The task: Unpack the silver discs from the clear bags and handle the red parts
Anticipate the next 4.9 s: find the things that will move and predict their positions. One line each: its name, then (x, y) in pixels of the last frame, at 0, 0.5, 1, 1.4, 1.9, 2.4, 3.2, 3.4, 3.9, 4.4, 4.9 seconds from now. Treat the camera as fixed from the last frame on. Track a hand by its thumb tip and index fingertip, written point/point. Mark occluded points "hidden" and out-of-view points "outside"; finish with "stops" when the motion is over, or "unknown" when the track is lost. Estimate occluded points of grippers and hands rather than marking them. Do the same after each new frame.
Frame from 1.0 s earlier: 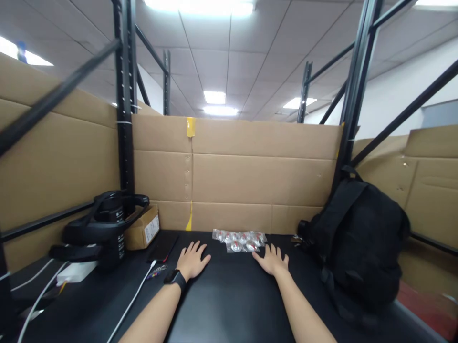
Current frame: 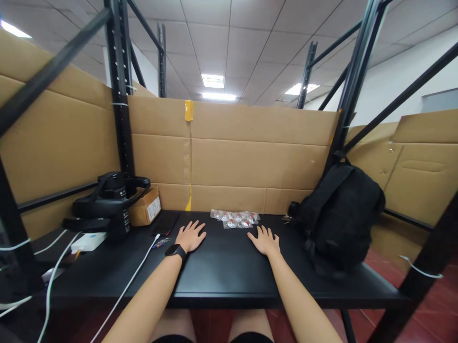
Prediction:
clear plastic bag: (230, 224) (230, 224) (230, 224) (230, 224) (225, 224) (230, 236) (226, 221) (225, 219) (222, 213) (222, 209) (202, 206)
silver disc with red part: hidden hidden hidden hidden hidden (231, 233) (226, 219) (224, 228) stops
left hand: (206, 233)/(206, 225) (207, 232)/(206, 224) (207, 231)/(206, 224) (208, 227)/(207, 220) (208, 224)/(204, 215) (224, 235)/(224, 228) (222, 237)/(224, 213) (224, 236)/(224, 215) (217, 220)/(213, 214) (223, 229)/(227, 224) (204, 218)/(204, 215)
right hand: (250, 233)/(259, 227) (251, 231)/(259, 226) (251, 231)/(259, 226) (245, 230)/(243, 221) (227, 230)/(225, 226) (226, 226)/(227, 228) (230, 214)/(230, 212) (231, 212)/(231, 211) (227, 217)/(228, 217) (226, 217)/(226, 217) (241, 218)/(240, 215)

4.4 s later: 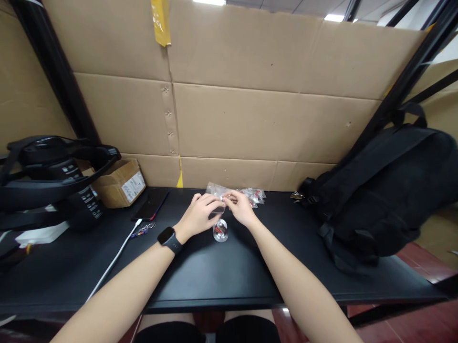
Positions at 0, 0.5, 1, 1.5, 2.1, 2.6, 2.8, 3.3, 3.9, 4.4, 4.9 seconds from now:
clear plastic bag: (217, 194) (190, 186) (190, 190) (190, 190) (190, 190) (190, 190) (190, 190) hidden hidden hidden hidden
clear plastic bag: hidden (243, 200) (246, 204) (226, 203) (225, 214) (219, 203) (220, 202) (192, 183) (189, 187) stops
clear plastic bag: hidden hidden hidden hidden hidden hidden hidden hidden (253, 199) (254, 198) (222, 197)
silver disc with red part: hidden hidden hidden hidden (223, 224) (223, 251) stops
silver disc with red part: hidden hidden hidden hidden (227, 220) (229, 242) stops
left hand: (219, 215)/(224, 208) (196, 198)/(197, 194) (196, 200)/(196, 193) (218, 205)/(221, 203) (220, 217)/(222, 211) (212, 203)/(211, 197) (219, 219)/(222, 206) (190, 194)/(197, 189) (192, 200)/(192, 195) (193, 202)/(195, 194) (212, 200)/(214, 196)
right hand: (222, 199)/(223, 199) (242, 198)/(240, 195) (250, 212)/(244, 203) (223, 213)/(223, 203) (226, 200)/(224, 208) (226, 203)/(227, 197) (224, 204)/(226, 197) (230, 197)/(233, 188) (258, 209)/(253, 197) (255, 204)/(252, 197) (227, 203)/(227, 198)

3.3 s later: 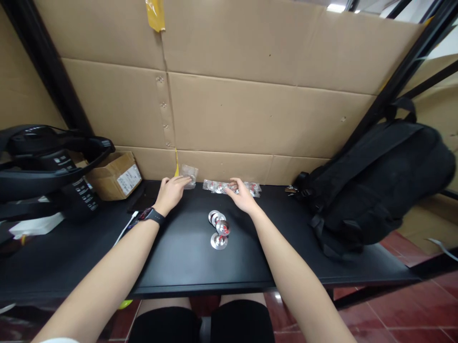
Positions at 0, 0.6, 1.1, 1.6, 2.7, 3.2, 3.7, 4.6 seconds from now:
clear plastic bag: hidden (249, 192) (250, 191) (218, 190) (215, 192) (215, 190) (207, 180) (188, 179)
silver disc with red part: hidden hidden hidden hidden (217, 215) (232, 213) stops
left hand: (186, 187)/(194, 182) (189, 193)/(189, 188) (190, 195)/(192, 187) (208, 193)/(211, 189) (210, 194)/(211, 196) (208, 192)/(206, 184) (202, 189)/(207, 188) (188, 192)/(195, 186)
right hand: (226, 189)/(229, 181) (254, 201)/(249, 191) (251, 197)/(248, 190) (223, 196)/(223, 191) (221, 193)/(225, 188) (224, 188)/(229, 183) (226, 187)/(229, 183) (220, 199)/(217, 189)

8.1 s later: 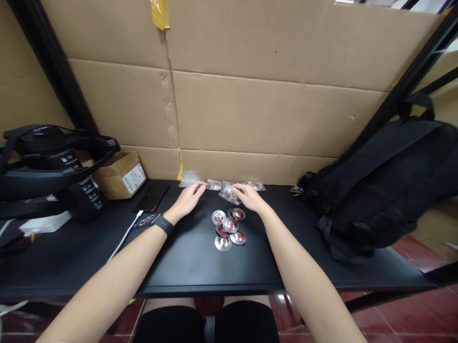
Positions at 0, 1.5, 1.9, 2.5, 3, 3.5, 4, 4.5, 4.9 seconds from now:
clear plastic bag: (230, 193) (220, 188) (220, 197) (193, 177) stops
silver disc with red part: (230, 193) (243, 227) stops
left hand: (205, 187)/(209, 187) (208, 188)/(209, 187) (222, 213)/(225, 194) (193, 186)/(197, 183) (193, 189)/(192, 183) (194, 190)/(194, 181) (195, 190)/(193, 179) (197, 188)/(194, 179) (200, 187)/(196, 187)
right hand: (231, 189)/(229, 194) (229, 190)/(230, 180) (226, 194)/(226, 182) (229, 194)/(226, 186) (232, 195)/(230, 189) (233, 198)/(231, 192) (232, 201)/(232, 195) (235, 198)/(231, 192) (235, 201)/(232, 194)

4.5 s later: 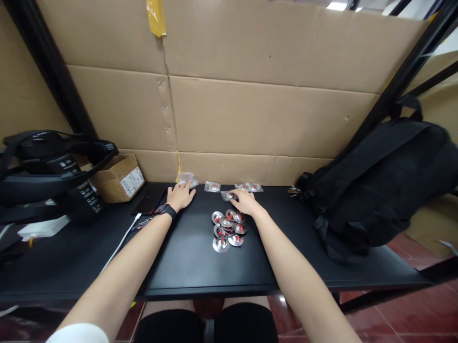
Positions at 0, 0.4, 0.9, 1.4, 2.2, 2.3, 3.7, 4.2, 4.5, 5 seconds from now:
clear plastic bag: (229, 195) (229, 196) (229, 196) (229, 198) (225, 198) (226, 195) (189, 180) stops
clear plastic bag: (213, 187) (213, 187) (213, 187) (213, 187) (213, 187) (213, 187) (213, 187) (213, 187) (212, 187) (220, 198)
silver disc with red part: (233, 196) (234, 197) (234, 197) (234, 198) (223, 211) (221, 215) stops
silver disc with red part: (214, 188) (214, 188) (214, 188) (214, 188) (214, 188) (214, 188) (214, 188) (214, 188) (213, 187) (221, 198)
left hand: (195, 190)/(192, 181) (197, 189)/(194, 189) (198, 190)/(194, 184) (196, 189)/(195, 185) (223, 207)/(223, 205) (222, 201)/(221, 203) (190, 192)/(193, 187) (195, 197)/(199, 189) (214, 202)/(220, 192) (213, 204)/(225, 199)
right hand: (232, 200)/(229, 194) (233, 202)/(229, 195) (233, 203)/(230, 196) (233, 199)/(231, 196) (228, 188)/(227, 194) (228, 188)/(227, 191) (226, 197)/(224, 187) (223, 203)/(221, 201) (222, 200)/(220, 200) (225, 202)/(220, 194)

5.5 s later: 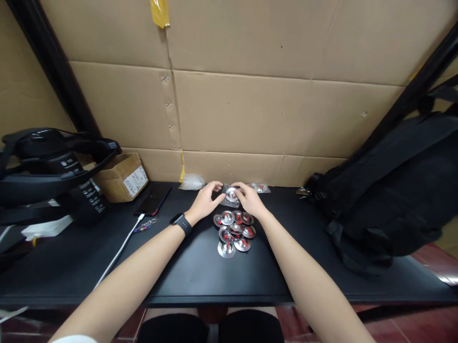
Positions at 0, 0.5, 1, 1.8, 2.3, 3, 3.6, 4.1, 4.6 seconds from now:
clear plastic bag: (230, 195) (235, 200) (230, 193) (195, 182) stops
clear plastic bag: hidden hidden hidden hidden (249, 188) (243, 194) (234, 198) (233, 208) (235, 207)
silver disc with red part: (232, 194) (232, 218) (230, 220) (230, 220) (230, 220) (230, 220) (230, 220) hidden hidden
silver disc with red part: hidden hidden hidden hidden hidden (246, 195) (236, 199) (233, 206) (235, 211)
left hand: (224, 196)/(224, 188) (232, 213)/(231, 209) (221, 190)/(221, 197) (193, 180)/(194, 181) (193, 192)/(196, 188) (193, 193)/(196, 189) (211, 186)/(212, 189) (228, 218)/(229, 205) (231, 210)/(226, 213)
right hand: (235, 191)/(230, 188) (237, 187)/(233, 179) (235, 192)/(236, 180) (240, 190)/(240, 183) (250, 196)/(246, 188) (245, 199)/(241, 193) (235, 191)/(233, 194) (231, 195)/(235, 197) (232, 194)/(237, 198)

